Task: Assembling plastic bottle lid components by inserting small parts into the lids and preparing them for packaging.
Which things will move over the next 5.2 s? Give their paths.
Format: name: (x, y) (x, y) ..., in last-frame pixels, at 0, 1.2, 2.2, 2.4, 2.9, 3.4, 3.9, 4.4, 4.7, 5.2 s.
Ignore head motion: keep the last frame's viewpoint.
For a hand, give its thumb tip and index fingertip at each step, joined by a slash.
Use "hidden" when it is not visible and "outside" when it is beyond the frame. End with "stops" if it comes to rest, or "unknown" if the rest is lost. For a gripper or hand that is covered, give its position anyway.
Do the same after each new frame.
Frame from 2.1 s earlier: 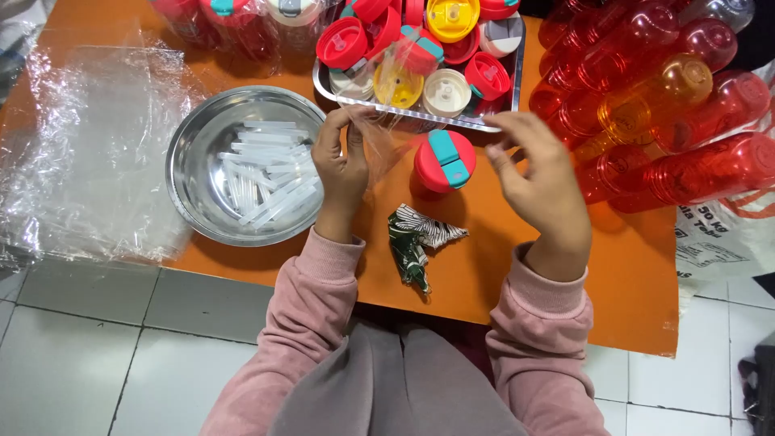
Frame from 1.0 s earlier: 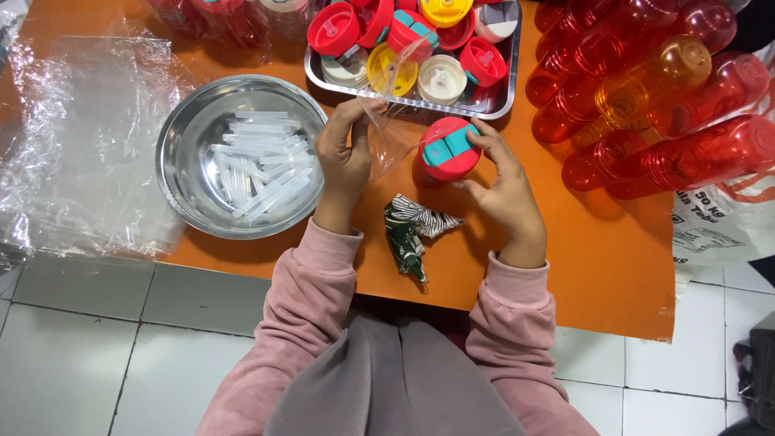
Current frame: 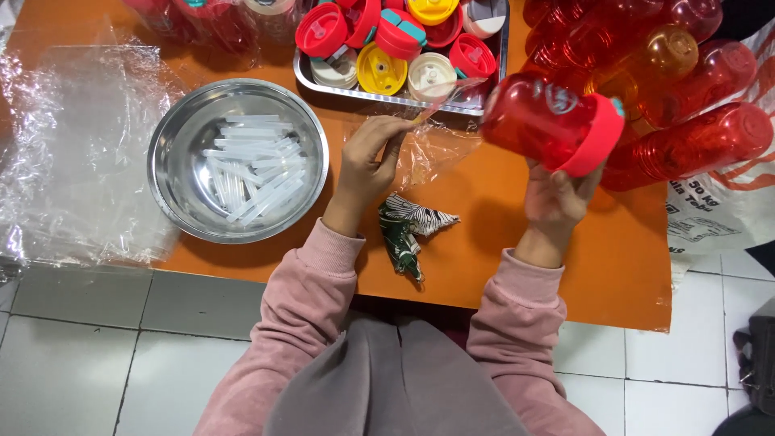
red bottle with red and teal lid: (552, 124) (443, 153) (427, 154) (424, 151) (419, 152) (411, 152) (406, 151) (417, 146) (412, 149) (409, 151)
clear plastic bag: (430, 139) (403, 151) (415, 158) (419, 156) (418, 154) (430, 161) (422, 157) (415, 137) stops
left hand: (403, 129)/(414, 125) (442, 180)/(449, 124) (442, 186)/(459, 135) (460, 205)/(479, 154) (424, 187)/(445, 129) (455, 175)/(467, 152) (434, 152)/(446, 128) (390, 128)/(395, 105) (399, 131)/(391, 98) (392, 129)/(381, 87)
right hand: (553, 172)/(607, 125) (440, 192)/(487, 122) (430, 195)/(461, 129) (441, 196)/(464, 136) (422, 189)/(454, 130) (435, 161)/(438, 136) (459, 152)/(462, 142) (443, 154)/(456, 121) (446, 149)/(454, 119) (394, 195)/(430, 125)

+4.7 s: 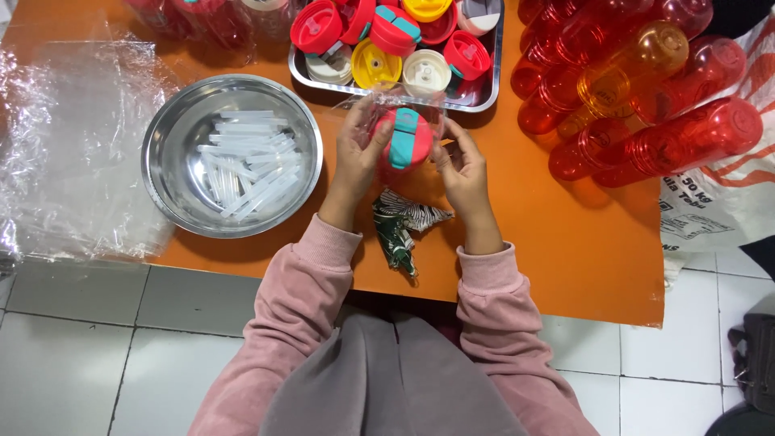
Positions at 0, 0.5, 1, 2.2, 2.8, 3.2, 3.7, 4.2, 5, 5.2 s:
red bottle with red and teal lid: (402, 143) (399, 144) (398, 137) (397, 140) (406, 138) (405, 142) (401, 136) (407, 130) (420, 131) (421, 132)
clear plastic bag: (401, 131) (401, 127) (408, 130) (409, 129) (417, 130) (412, 130) (406, 119) (409, 120) (427, 127) (425, 128)
left hand: (389, 125)/(382, 93) (381, 123)/(371, 81) (420, 183)/(387, 84) (419, 168)/(380, 87) (427, 178)/(377, 83) (398, 153)/(371, 81) (375, 120)/(376, 90) (409, 174)/(403, 120) (397, 140)/(393, 87) (403, 146)/(408, 101)
right hand: (437, 144)/(444, 114) (385, 189)/(421, 120) (410, 168)/(426, 141) (429, 161)/(430, 133) (428, 167)/(424, 145) (415, 178)/(447, 114) (449, 151)/(451, 160) (396, 171)/(410, 138) (461, 141)/(461, 126) (460, 143)/(459, 126)

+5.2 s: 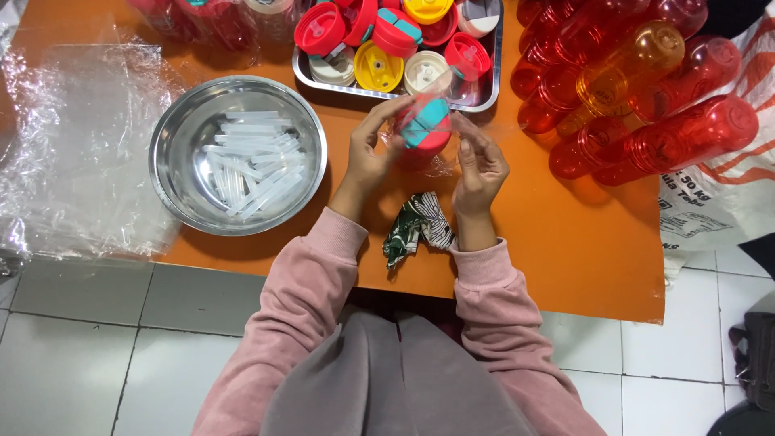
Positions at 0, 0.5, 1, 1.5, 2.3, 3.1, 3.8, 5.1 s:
clear plastic bag: (429, 126) (428, 131) (424, 132) (423, 136) (421, 137) (420, 137) (423, 141) (427, 138)
left hand: (407, 143)/(412, 100) (391, 109)/(393, 105) (386, 116)/(391, 96) (375, 106)/(381, 108) (369, 102)/(374, 109) (367, 101)/(374, 108) (364, 104)/(378, 112) (389, 117)/(383, 131)
right hand: (462, 140)/(462, 124) (478, 131)/(471, 123) (489, 131)/(483, 115) (490, 127)/(490, 133) (471, 131)/(471, 132) (459, 142)/(464, 136) (475, 135)/(466, 131) (486, 130)/(464, 137)

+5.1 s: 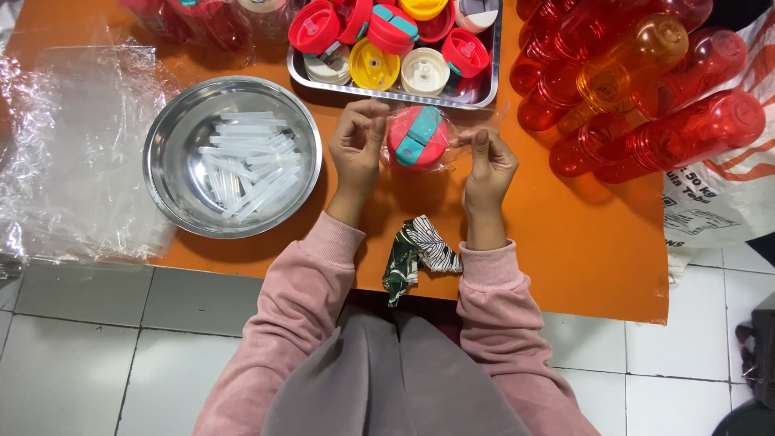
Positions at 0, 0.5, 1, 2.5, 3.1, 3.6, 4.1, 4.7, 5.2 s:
red bottle with red and teal lid: (418, 139) (417, 150) (419, 154) (416, 153) (415, 155) (414, 156) (395, 150) (423, 131) (420, 127)
clear plastic bag: (421, 139) (421, 148) (422, 149) (418, 150) (416, 152) (415, 156) (400, 151) (426, 135) (423, 130)
left hand: (382, 118)/(376, 133) (386, 114)/(368, 115) (376, 112)/(378, 125) (370, 112)/(371, 127) (371, 118)/(364, 134) (366, 112)/(366, 127) (350, 108)/(354, 126) (420, 135)/(366, 101) (418, 136)/(370, 93)
right hand: (482, 131)/(460, 137) (483, 127)/(462, 139) (490, 127)/(469, 147) (469, 131)/(462, 157) (464, 134)/(459, 167) (457, 134)/(461, 173) (406, 199)/(434, 155) (435, 141)/(479, 129) (423, 147)/(491, 110)

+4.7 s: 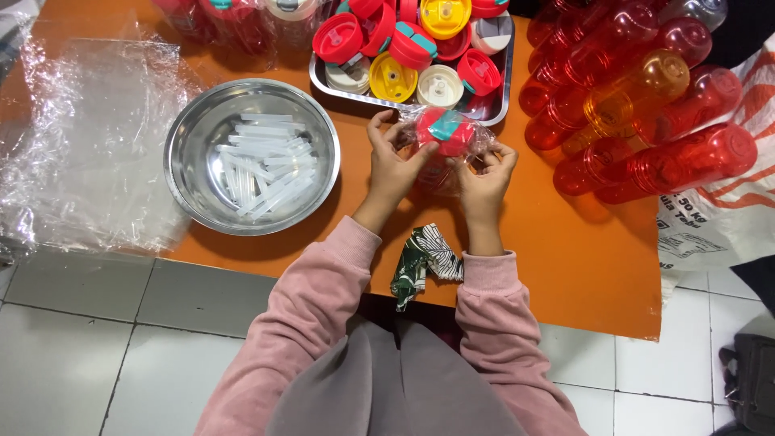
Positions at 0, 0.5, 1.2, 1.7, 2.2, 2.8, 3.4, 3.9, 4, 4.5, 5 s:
red bottle with red and teal lid: (442, 143) (445, 140) (420, 120) (293, 17) (281, 34) (292, 43) (271, 39) (274, 43) (271, 42) (271, 35) (279, 42)
clear plastic bag: (444, 147) (448, 143) (423, 122) (293, 18) (281, 36) (291, 44) (268, 41) (269, 43) (267, 42) (269, 36) (280, 43)
left hand: (439, 146)/(389, 111) (438, 147)/(394, 104) (392, 131)/(348, 83) (241, 12)/outside (240, 29)/outside (260, 35)/(229, 26) outside outside outside outside (294, 74)/(264, 19)
right hand: (453, 153)/(495, 144) (441, 158)/(508, 128) (416, 138)/(447, 105) (286, 49)/(305, 18) (276, 57)/(290, 38) (275, 70)/(299, 38) (231, 39)/outside (232, 31)/outside (231, 32)/outside (229, 29)/outside (365, 107)/(378, 87)

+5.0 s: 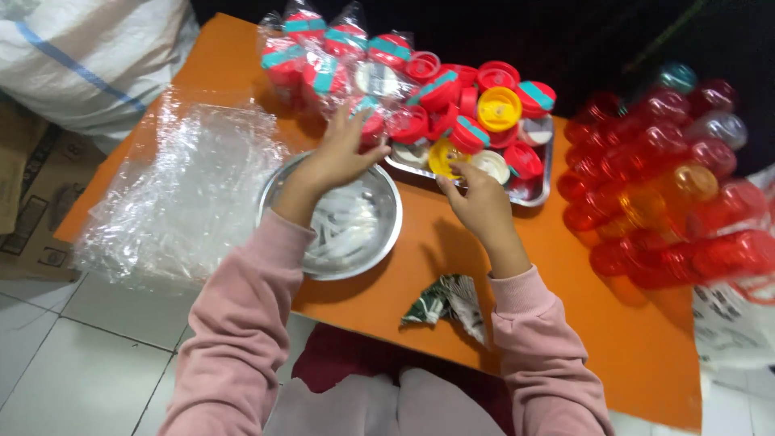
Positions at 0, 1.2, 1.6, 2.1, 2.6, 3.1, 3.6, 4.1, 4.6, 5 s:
green and white patterned cloth: (448, 304) (448, 304) (448, 304) (448, 304) (448, 304) (448, 304) (433, 306) (500, 218) (489, 202) (465, 216)
translucent red bottle without lid: (733, 258) (741, 262) (743, 261) (760, 275) (601, 248) (492, 227) (473, 195) (480, 204) (477, 203) (475, 194)
left hand: (389, 153)/(370, 110) (700, 289)/(708, 257) (725, 282)/(721, 244) (750, 304)/(755, 255) (549, 191)/(573, 217) (490, 216)/(491, 208) (467, 204)/(462, 182) (468, 206)/(474, 191) (469, 208)/(476, 196) (454, 202)/(466, 196)
right hand: (438, 182)/(448, 167) (728, 289)/(770, 300) (720, 265)/outside (708, 279)/outside (600, 269)/(661, 271) (516, 279)/(544, 256) (443, 313)/(433, 295) (508, 221)/(503, 214) (492, 213)/(490, 192) (470, 228)/(466, 208)

